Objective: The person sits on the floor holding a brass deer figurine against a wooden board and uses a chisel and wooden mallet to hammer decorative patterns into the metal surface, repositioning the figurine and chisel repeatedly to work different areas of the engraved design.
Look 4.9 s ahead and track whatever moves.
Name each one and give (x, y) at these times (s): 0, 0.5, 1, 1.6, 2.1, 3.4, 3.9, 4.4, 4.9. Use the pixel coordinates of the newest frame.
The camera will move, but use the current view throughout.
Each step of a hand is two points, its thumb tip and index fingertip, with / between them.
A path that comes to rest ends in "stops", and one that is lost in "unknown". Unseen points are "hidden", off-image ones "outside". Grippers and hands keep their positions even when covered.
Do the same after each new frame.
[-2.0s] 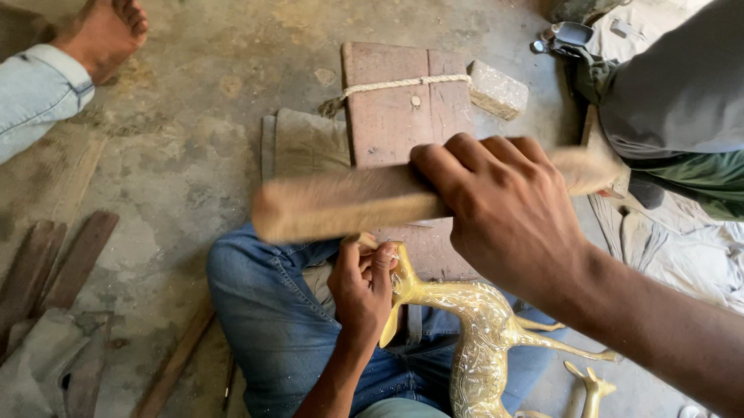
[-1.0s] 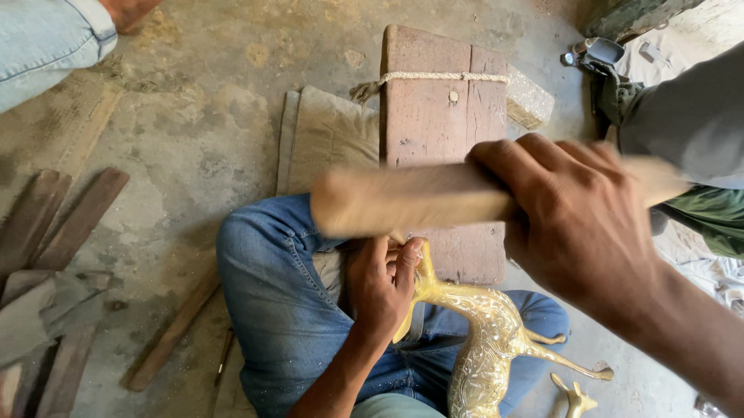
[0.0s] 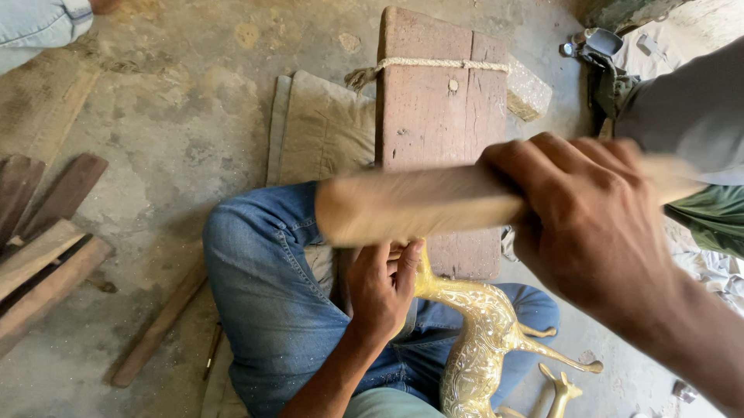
wooden mallet stick: (494, 195) (585, 210) (574, 240) (553, 205) (528, 226) (535, 219) (551, 249) (552, 246) (535, 237)
small metal chisel: (413, 233) (434, 228) (422, 234) (409, 240) hidden (416, 241) (428, 243) (442, 245) (435, 237)
engraved brass deer figurine: (484, 329) (496, 325) (503, 320) (492, 321) (491, 322) (510, 334) (517, 333) (533, 338) (528, 339)
left hand: (421, 245)/(411, 236) (442, 247)/(439, 222) (451, 252)/(445, 231) (427, 251)/(416, 246) (421, 253)/(415, 244) (430, 256)/(422, 245) (435, 254)/(431, 240) (457, 251)/(442, 245) (449, 247)/(430, 246)
right hand: (516, 180)/(502, 163) (619, 226)/(606, 175) (588, 247)/(583, 209) (563, 234)/(567, 180) (549, 238)/(540, 192) (562, 236)/(545, 205) (564, 259)/(552, 224) (560, 251)/(553, 224) (549, 245)/(538, 221)

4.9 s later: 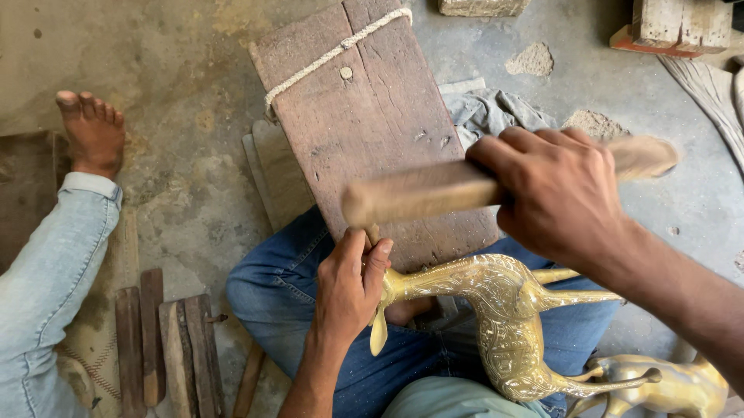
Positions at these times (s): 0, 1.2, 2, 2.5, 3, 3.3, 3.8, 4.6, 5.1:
wooden mallet stick: (488, 183) (530, 224) (516, 229) (522, 230) (391, 190) (351, 182) (296, 222) (308, 240) (317, 254)
small metal chisel: (373, 236) (375, 248) (335, 254) (311, 257) (327, 243) (320, 245) hidden hidden hidden
engraved brass deer figurine: (507, 308) (507, 309) (498, 310) (477, 308) (467, 308) (458, 306) (471, 300) (474, 304) (480, 302)
left hand: (388, 241)/(375, 246) (389, 260)/(381, 251) (399, 269)/(383, 266) (333, 260)/(317, 248) (346, 253)/(335, 253) (337, 249)/(327, 249) (346, 250)/(343, 256) (347, 262)/(343, 256) (352, 271)/(343, 259)
right hand: (509, 185)/(485, 163) (537, 231)/(525, 197) (528, 233)/(518, 204) (560, 246)/(538, 201) (422, 195)/(383, 154) (362, 164)/(348, 155) (298, 199)/(296, 194) (301, 215)/(317, 216) (313, 228)/(311, 222)

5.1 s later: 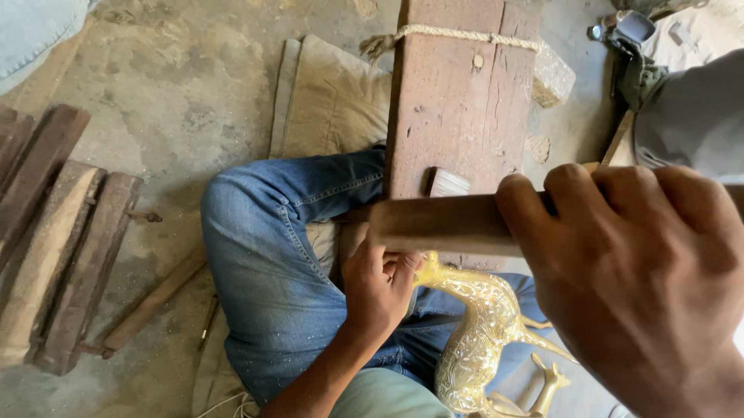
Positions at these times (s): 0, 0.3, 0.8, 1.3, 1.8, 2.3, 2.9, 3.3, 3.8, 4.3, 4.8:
wooden mallet stick: (506, 225) (513, 236) (537, 254) (562, 271) (567, 287) (562, 335) (551, 338) (558, 272) (570, 210) (576, 217) (569, 223)
small metal chisel: hidden hidden hidden hidden hidden (383, 262) (356, 245) (453, 207) (449, 205) (425, 213) (455, 207)
engraved brass deer figurine: (484, 322) (484, 321) (483, 328) (483, 334) (479, 341) (477, 338) (477, 338) (481, 327) (480, 325) (472, 324) (479, 325)
left hand: (418, 247)/(405, 232) (424, 257)/(412, 256) (421, 267)/(410, 265) (427, 272)/(413, 256) (417, 281)/(419, 266) (405, 274)/(403, 266) (380, 256)/(361, 239) (469, 220)/(451, 206) (463, 217)/(449, 201) (445, 228)/(425, 224) (462, 223)/(449, 202)
right hand: (531, 202)/(521, 195) (551, 228)/(541, 195) (576, 257)/(559, 212) (597, 306)/(576, 238) (596, 308)/(588, 248) (575, 345)/(585, 311) (521, 355)/(537, 354) (545, 302)/(570, 262) (596, 229)/(601, 186) (590, 230)/(598, 198) (582, 237)/(589, 196)

